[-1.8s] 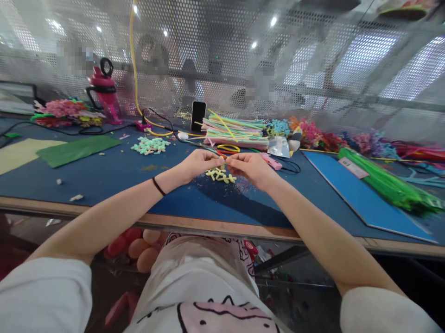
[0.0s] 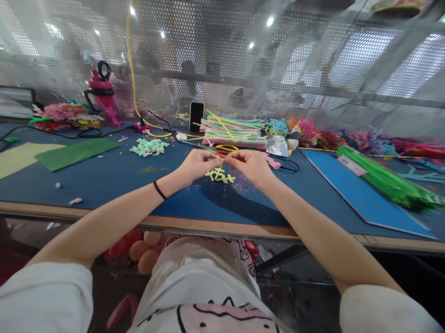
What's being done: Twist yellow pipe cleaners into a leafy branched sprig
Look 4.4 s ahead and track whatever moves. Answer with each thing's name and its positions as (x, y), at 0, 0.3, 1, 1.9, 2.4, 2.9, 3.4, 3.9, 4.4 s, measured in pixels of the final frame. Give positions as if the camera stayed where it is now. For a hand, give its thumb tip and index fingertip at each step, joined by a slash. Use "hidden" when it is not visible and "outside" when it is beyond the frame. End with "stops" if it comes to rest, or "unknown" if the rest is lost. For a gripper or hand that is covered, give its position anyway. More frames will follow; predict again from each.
left hand: (224, 160)/(221, 166) (223, 168)/(226, 151) (224, 162)/(220, 168) (220, 164)/(219, 167) (218, 165)/(225, 153) (222, 164)/(219, 165) (223, 158)/(221, 165) (225, 162)/(222, 166) (222, 161)/(220, 158)

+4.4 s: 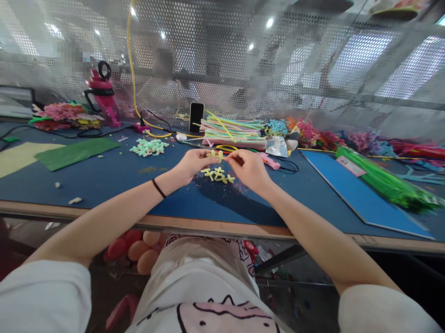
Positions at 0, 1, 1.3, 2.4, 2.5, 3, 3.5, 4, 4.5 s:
yellow pipe cleaner leaf sprig: (217, 154) (220, 153) (223, 150) (221, 148) (221, 148) (224, 154) (228, 149) (228, 168) (220, 173)
yellow pipe cleaner leaf sprig: (227, 179) (227, 179) (227, 179) (227, 179) (227, 179) (227, 179) (227, 179) (227, 179) (224, 190)
left hand: (222, 161)/(219, 158) (224, 166)/(220, 156) (224, 161)/(221, 161) (223, 157)/(219, 162) (222, 157)/(218, 162) (222, 163)/(218, 167) (226, 163)/(224, 167) (217, 174)/(215, 177) (214, 173)/(212, 176)
right hand: (228, 159)/(227, 162) (223, 159)/(223, 163) (224, 157)/(223, 160) (222, 158)/(222, 160) (223, 158)/(222, 160) (222, 162)/(224, 166) (227, 155)/(227, 158) (233, 161)/(229, 162) (225, 193)/(223, 190)

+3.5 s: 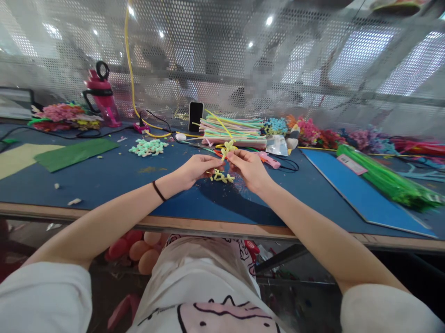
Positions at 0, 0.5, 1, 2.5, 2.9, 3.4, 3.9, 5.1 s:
yellow pipe cleaner leaf sprig: (228, 149) (228, 167) (220, 173) stops
yellow pipe cleaner leaf sprig: (227, 179) (227, 179) (224, 190) stops
long yellow pipe cleaner: hidden hidden hidden hidden hidden (285, 78) (222, 151) (234, 150)
left hand: (226, 163)/(223, 166) (217, 174)/(214, 177) (214, 173)/(212, 176) (227, 130)/(229, 130) (242, 143)/(251, 137) (235, 63)/(240, 50) (203, 155)/(203, 153) (211, 177)/(206, 180)
right hand: (227, 154)/(227, 158) (233, 160)/(228, 162) (225, 193)/(223, 190) (221, 178)/(226, 184) (221, 180)/(227, 186) (229, 151)/(225, 154) (245, 141)/(243, 144) (268, 136)/(264, 138)

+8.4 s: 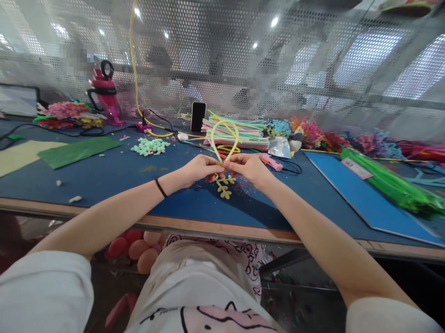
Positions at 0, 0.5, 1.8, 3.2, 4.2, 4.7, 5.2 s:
long yellow pipe cleaner: (225, 121) (239, 125) (264, 137) (221, 133) (214, 156) (213, 151) (215, 161)
left hand: (227, 169)/(226, 173) (229, 180)/(226, 185) (227, 160)/(222, 167) (225, 164)/(226, 166) (212, 145)/(212, 146) (195, 132)/(196, 131) (224, 155)/(223, 160)
right hand: (223, 165)/(223, 167) (226, 177)/(224, 175) (226, 160)/(225, 159) (220, 172)/(233, 178) (223, 180)/(228, 182) (223, 180)/(229, 181) (214, 188)/(222, 189)

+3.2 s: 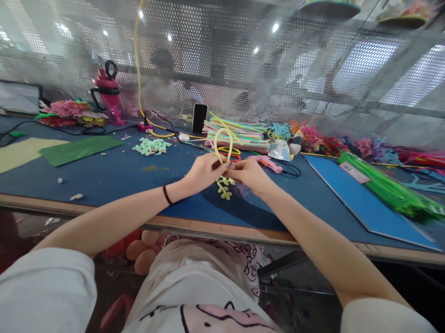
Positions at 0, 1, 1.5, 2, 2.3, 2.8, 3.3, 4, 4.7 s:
long yellow pipe cleaner: (223, 135) (216, 157) (214, 152) (217, 163) (215, 179) (209, 175) (211, 180) (221, 170) (211, 175)
left hand: (227, 165)/(227, 168) (214, 146)/(214, 148) (197, 133)/(198, 132) (225, 156)/(224, 162) (231, 175)/(228, 181) (230, 166)/(224, 169) (233, 162)/(226, 176) (228, 161)/(228, 174) (228, 164)/(221, 174)
right hand: (221, 174)/(233, 180) (223, 181)/(229, 183) (224, 181)/(229, 182) (215, 189)/(223, 190) (229, 161)/(230, 168) (228, 159)/(231, 167) (228, 161)/(222, 164) (234, 154)/(234, 158) (230, 161)/(225, 159)

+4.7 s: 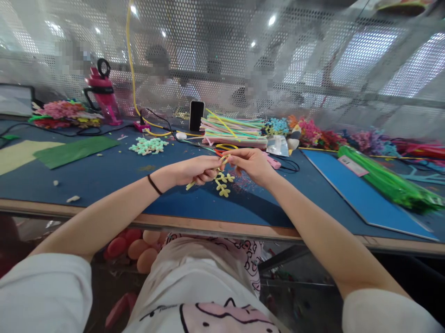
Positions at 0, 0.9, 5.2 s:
long yellow pipe cleaner: (209, 172) (219, 164) (202, 167)
left hand: (226, 161)/(219, 171) (225, 161)/(220, 171) (217, 154)/(215, 159)
right hand: (227, 158)/(222, 156) (233, 148)/(230, 150) unknown

